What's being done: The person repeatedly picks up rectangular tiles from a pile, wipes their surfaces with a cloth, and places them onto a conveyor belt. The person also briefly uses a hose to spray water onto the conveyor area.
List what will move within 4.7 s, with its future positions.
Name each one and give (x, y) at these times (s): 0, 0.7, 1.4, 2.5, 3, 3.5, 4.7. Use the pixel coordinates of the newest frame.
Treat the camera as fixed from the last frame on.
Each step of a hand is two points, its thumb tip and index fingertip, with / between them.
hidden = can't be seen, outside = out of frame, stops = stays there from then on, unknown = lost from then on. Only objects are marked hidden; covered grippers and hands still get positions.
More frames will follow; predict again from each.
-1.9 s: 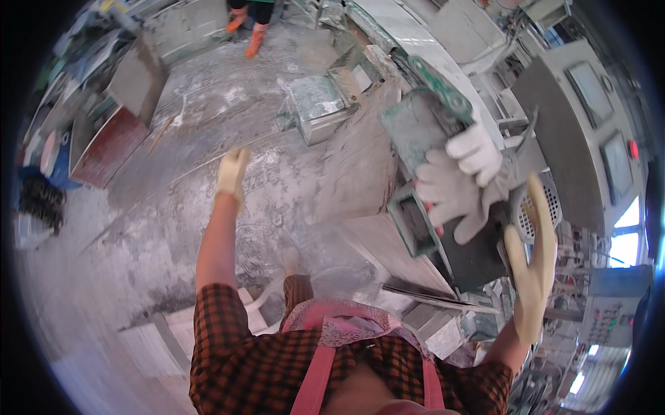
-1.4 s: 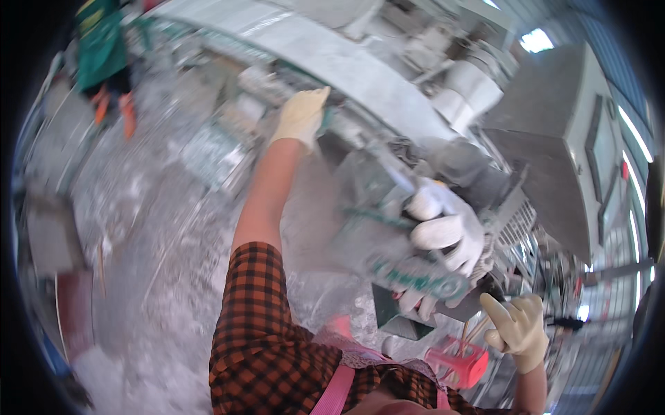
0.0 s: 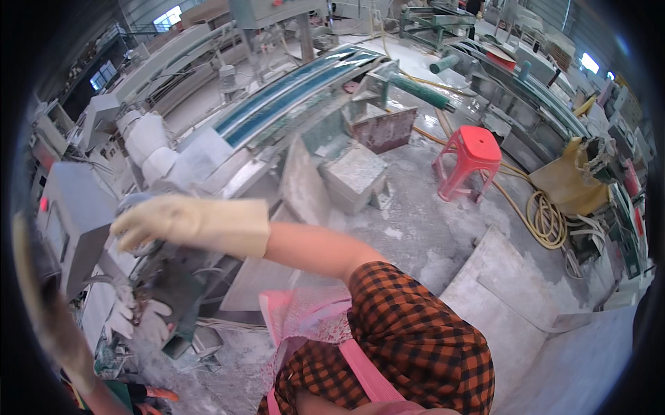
long dark flat bar: (44, 268) (506, 235) (516, 242) (537, 195) (525, 128) (484, 74) (403, 49)
right hand: (141, 223)/(124, 238) (500, 233)/(496, 236) (508, 243)/(505, 247) (532, 194)/(532, 199) (518, 129)/(520, 132) (484, 81)/(485, 81) (405, 52)/(406, 54)

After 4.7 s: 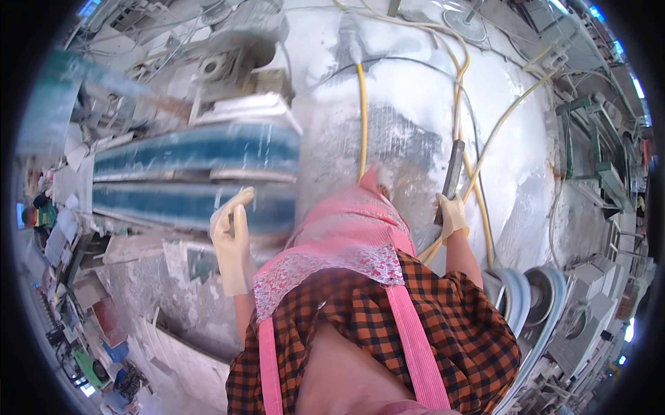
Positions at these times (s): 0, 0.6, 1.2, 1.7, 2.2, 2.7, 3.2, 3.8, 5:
long dark flat bar: (450, 183) (506, 171) (474, 94) (418, 17) outside outside outside outside (85, 66)
left hand: (239, 205)/(248, 195) (373, 59)/(381, 62) (326, 36)/(332, 40) outside outside outside outside (162, 6)/(163, 11) (209, 11)/(208, 16)
right hand: (438, 195)/(441, 195) (496, 174)/(495, 183) (467, 100)/(470, 108) (416, 26)/(422, 31) outside outside outside outside/(142, 1) (91, 64)/(93, 66)

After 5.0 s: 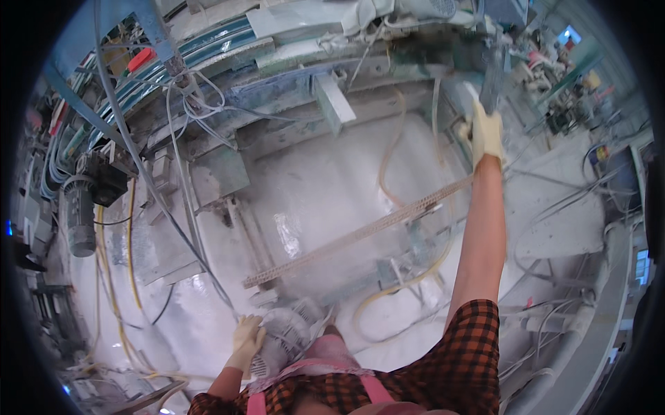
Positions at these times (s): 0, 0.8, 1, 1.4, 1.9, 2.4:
long dark flat bar: (490, 88) (407, 340) (387, 340) (350, 290) (316, 294) (271, 324)
left hand: (264, 329)/(261, 318) (247, 320)/(250, 313) (247, 318)/(250, 312) (339, 310)/(335, 298) (325, 301)/(321, 297) (288, 329)/(288, 322)
right hand: (476, 102)/(477, 109) (398, 347)/(397, 351) (381, 347)/(379, 351) (355, 324)/(359, 318) (322, 324)/(326, 313) (300, 346)/(302, 335)

